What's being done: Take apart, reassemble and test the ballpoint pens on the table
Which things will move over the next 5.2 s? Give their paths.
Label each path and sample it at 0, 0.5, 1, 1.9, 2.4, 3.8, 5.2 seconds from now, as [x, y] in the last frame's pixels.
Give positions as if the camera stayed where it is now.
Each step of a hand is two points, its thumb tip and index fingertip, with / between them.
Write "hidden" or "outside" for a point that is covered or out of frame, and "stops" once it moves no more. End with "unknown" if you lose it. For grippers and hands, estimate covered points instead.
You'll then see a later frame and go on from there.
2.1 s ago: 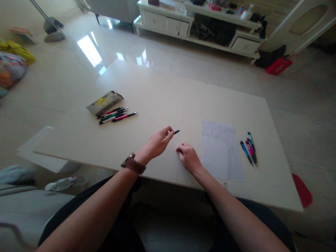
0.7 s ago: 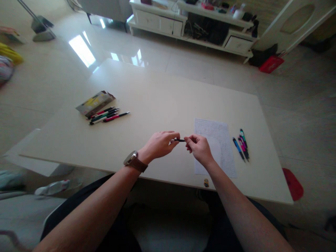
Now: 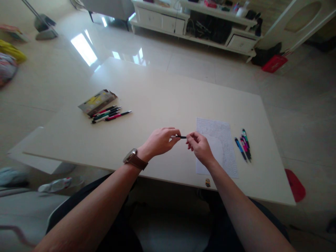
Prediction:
white pen with black grip: [177, 137] [177, 136] [174, 139] [182, 146] [187, 150] [195, 152] [208, 136]
sheet of scribbled paper: [216, 148] [216, 148] [186, 148] [186, 148] [186, 148] [191, 162] [193, 163]
left hand: [179, 138]/[180, 140] [178, 139]/[179, 138] [177, 140]/[177, 141] [178, 144]/[176, 146] [165, 145]/[170, 138] [171, 157]/[178, 141] [171, 156]/[180, 141]
right hand: [187, 135]/[187, 141] [191, 135]/[191, 142] [185, 139]/[185, 143] [179, 147]/[180, 148] [183, 147]/[181, 145] [183, 149]/[186, 152] [202, 137]/[205, 127]

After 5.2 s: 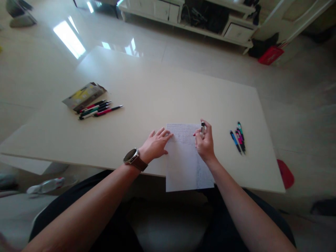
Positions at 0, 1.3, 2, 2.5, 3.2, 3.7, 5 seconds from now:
white pen with black grip: [203, 130] [235, 144] stops
sheet of scribbled paper: [188, 157] [208, 148] [198, 149] [202, 144] [212, 142] stops
red pen barrel: [104, 111] [104, 111] [110, 113] [136, 126] [171, 137] [164, 138] [163, 133]
black pen grip section: [116, 108] [116, 108] [114, 105] [140, 119] [180, 138] [172, 138] [172, 133]
small metal pen tip: [122, 106] [122, 106] [117, 101] [142, 115] [185, 139] [178, 138] [178, 133]
left hand: [166, 151]/[174, 135] [150, 129]/[147, 119] [117, 124]/[114, 121] [135, 129]/[135, 129] [167, 138]/[172, 139] [163, 138]/[167, 139] [162, 134]/[167, 134]
right hand: [197, 131]/[200, 121] [213, 145]/[213, 140] [192, 145]/[191, 142] [195, 154]/[192, 146] [183, 135]/[183, 143] [176, 138]/[176, 141] [175, 136]/[177, 133]

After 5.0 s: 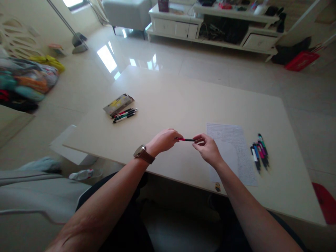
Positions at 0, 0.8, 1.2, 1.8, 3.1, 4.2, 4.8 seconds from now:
red pen barrel: [181, 139] [180, 140] [180, 139] [167, 133] [156, 137] stops
black pen grip section: [189, 140] [187, 142] [193, 136] [204, 134] [203, 141] [209, 137] [196, 141]
thin ink refill: hidden hidden [187, 139] [193, 137] [191, 138] [166, 129] [169, 130]
small metal pen tip: [195, 141] [192, 143] [200, 136] [212, 132] hidden hidden hidden
left hand: [179, 140]/[184, 140] [179, 141]/[184, 141] [181, 141]/[184, 141] [164, 135]/[167, 134] [182, 143]/[184, 143] [160, 133]/[160, 134] [184, 146]/[182, 142]
right hand: [191, 143]/[193, 140] [190, 143]/[191, 145] [190, 139]/[191, 137] [201, 133]/[204, 133] [201, 133]/[202, 135] [203, 134]/[205, 137] [187, 140]/[190, 144]

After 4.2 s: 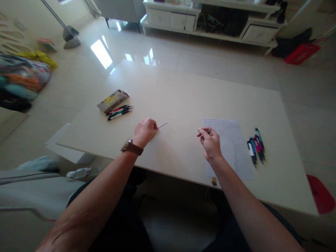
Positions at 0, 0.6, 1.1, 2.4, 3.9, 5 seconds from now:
black pen grip section: [205, 132] [192, 136] [191, 136] [182, 138] [171, 135] [174, 136]
small metal pen tip: hidden hidden hidden [188, 139] [187, 136] [185, 128]
left hand: [156, 130]/[157, 130] [180, 142]/[179, 138] [166, 136]/[168, 137] [180, 136]/[178, 142] [169, 136]/[169, 133] [170, 139]/[172, 135]
right hand: [199, 129]/[201, 132] [184, 136]/[187, 140] [187, 134]/[185, 140] [185, 134]/[186, 142] [185, 137]/[188, 138] [183, 160]/[181, 160]

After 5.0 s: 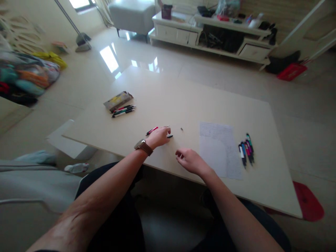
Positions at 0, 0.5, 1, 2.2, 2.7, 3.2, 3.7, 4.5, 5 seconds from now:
left hand: [168, 139]/[170, 135] [170, 137]/[168, 131] [153, 146]/[146, 139] [141, 141]/[134, 136] stops
right hand: [178, 157]/[176, 158] [192, 179]/[190, 179] [197, 195]/[194, 193] [192, 182]/[191, 172] unknown

